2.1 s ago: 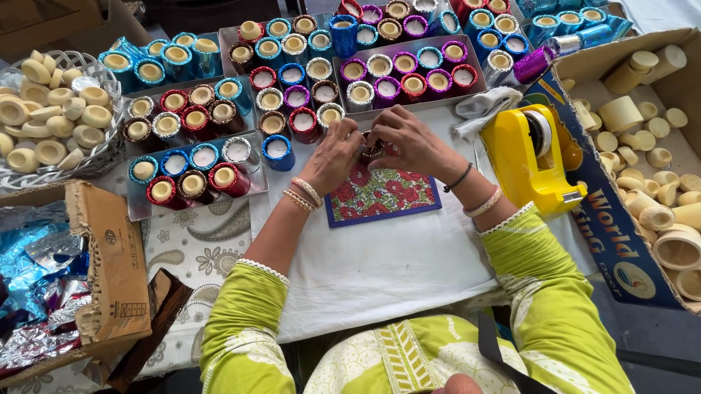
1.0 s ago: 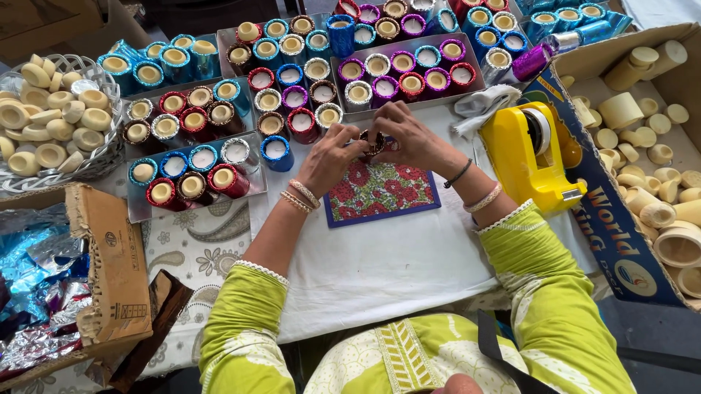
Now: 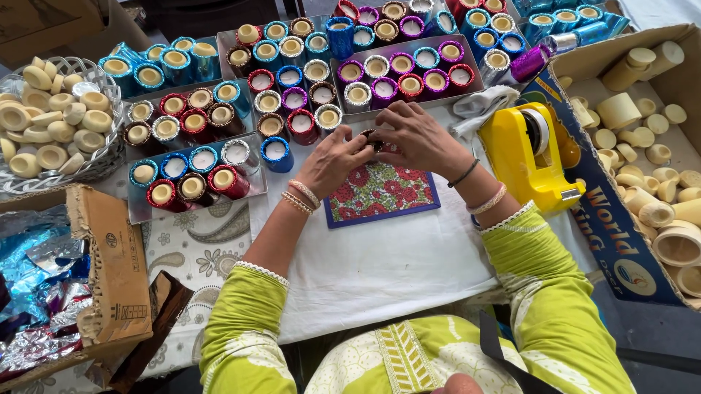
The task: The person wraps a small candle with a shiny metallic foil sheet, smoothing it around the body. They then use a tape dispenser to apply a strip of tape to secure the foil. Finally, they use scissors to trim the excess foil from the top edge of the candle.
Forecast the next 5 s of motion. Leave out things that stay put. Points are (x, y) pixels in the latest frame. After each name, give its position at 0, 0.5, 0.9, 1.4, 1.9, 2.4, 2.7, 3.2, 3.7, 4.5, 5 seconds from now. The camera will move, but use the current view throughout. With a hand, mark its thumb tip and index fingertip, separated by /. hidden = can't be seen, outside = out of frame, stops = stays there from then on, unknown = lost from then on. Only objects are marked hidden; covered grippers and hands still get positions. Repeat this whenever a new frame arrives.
right hand: (374, 162)/(372, 136) (376, 145)/(363, 134) (370, 132)/(366, 124) (372, 135)/(373, 130) (373, 137)/(371, 128) (373, 131)/(371, 120) (380, 133)/(379, 128) (381, 158)/(378, 149) (386, 154)/(376, 140) (384, 157)/(378, 150) (383, 158)/(373, 144)

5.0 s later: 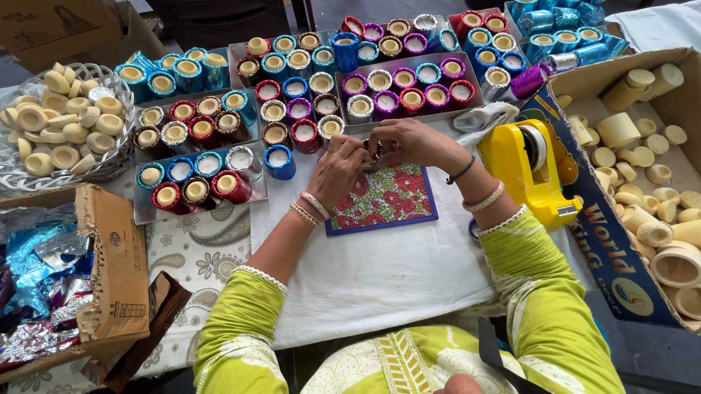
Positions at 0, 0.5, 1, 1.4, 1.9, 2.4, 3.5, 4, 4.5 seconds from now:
right hand: (382, 167)/(373, 153) (380, 167)/(377, 156) (377, 165)/(377, 153) (380, 163)/(374, 151) (377, 164)/(374, 156) (378, 163)/(375, 155) (377, 163)/(374, 155) (377, 164)/(375, 156) (382, 152)/(379, 141)

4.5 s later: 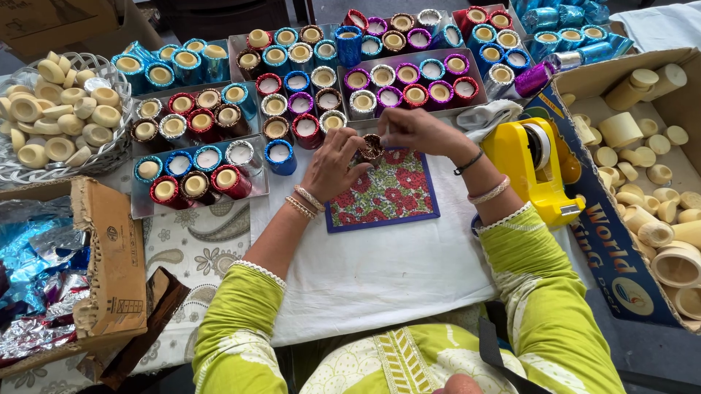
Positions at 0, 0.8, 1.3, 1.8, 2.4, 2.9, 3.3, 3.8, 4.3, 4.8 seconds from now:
right hand: (384, 148)/(380, 137) (372, 138)/(370, 130) (372, 138)/(369, 130) (373, 148)/(368, 130) (377, 165)/(374, 150) (379, 160)/(374, 150) (379, 163)/(375, 152) (381, 160)/(377, 151) (380, 162)/(376, 151) (388, 150)/(374, 141)

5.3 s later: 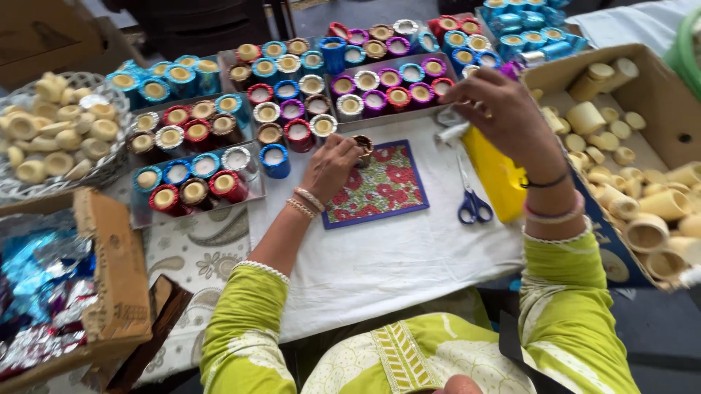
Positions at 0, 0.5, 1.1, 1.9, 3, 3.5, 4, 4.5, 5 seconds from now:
right hand: (448, 112)/(443, 101) (538, 170)/(546, 168) (542, 180)/(549, 169) (546, 202)/(544, 201) (414, 168)/(414, 165) (365, 143)/(365, 144) (364, 147)/(366, 147) (366, 151)/(363, 143) (373, 156)/(365, 149)

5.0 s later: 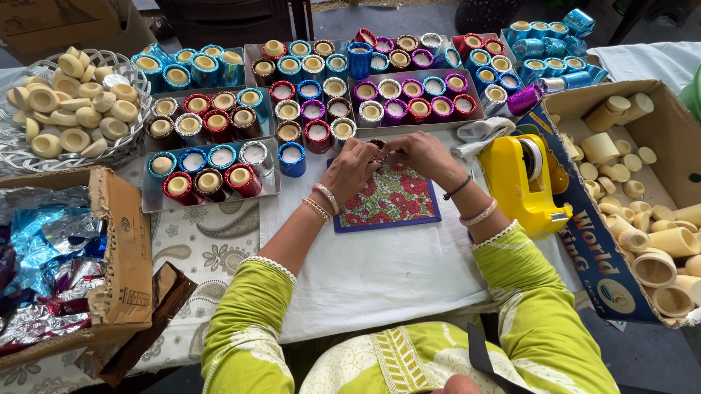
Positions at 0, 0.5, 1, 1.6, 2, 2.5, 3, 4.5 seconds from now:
left hand: (378, 166)/(375, 154) (378, 166)/(376, 156) (378, 167)/(378, 152) (375, 168)/(371, 137) (375, 168)/(370, 136) (373, 171)/(375, 147) (375, 169)/(372, 136) (109, 95)/(109, 68)
right hand: (388, 162)/(381, 155) (388, 162)/(380, 144) (390, 161)/(385, 151) (389, 167)/(386, 139) (385, 166)/(382, 138) (384, 165)/(382, 137) (412, 168)/(416, 146) (407, 154)/(411, 154)

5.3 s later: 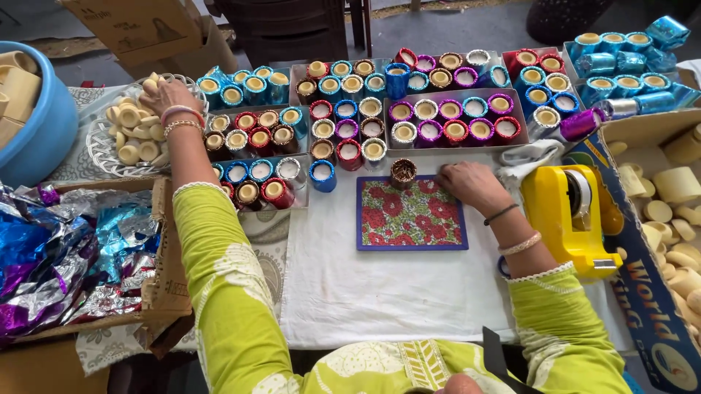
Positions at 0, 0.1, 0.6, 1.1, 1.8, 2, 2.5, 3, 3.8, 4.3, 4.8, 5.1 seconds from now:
white tealight candle: hidden hidden hidden hidden (401, 158) (404, 167) (404, 179) (389, 161) (398, 175) (403, 176) (393, 166) (396, 170)
left hand: (194, 104)/(174, 91) (184, 99)/(168, 81) (194, 107)/(185, 91) (162, 86)/(153, 75) (398, 164)/(391, 146) (402, 177)/(394, 153) (409, 190)/(404, 163) (379, 159)/(379, 158) (404, 187)/(397, 161) (406, 192)/(401, 168) (402, 176)/(394, 151) (398, 178)/(396, 155)
right hand: (438, 178)/(448, 179) (437, 177)/(449, 179) (436, 176)/(444, 176) (434, 178)/(443, 178) (436, 175)/(444, 175) (436, 178)/(448, 175) (411, 172)/(414, 164) (408, 167)/(407, 159) (404, 169)/(407, 158) (399, 178)/(406, 159) (427, 152)/(427, 146) (416, 158)/(417, 155)

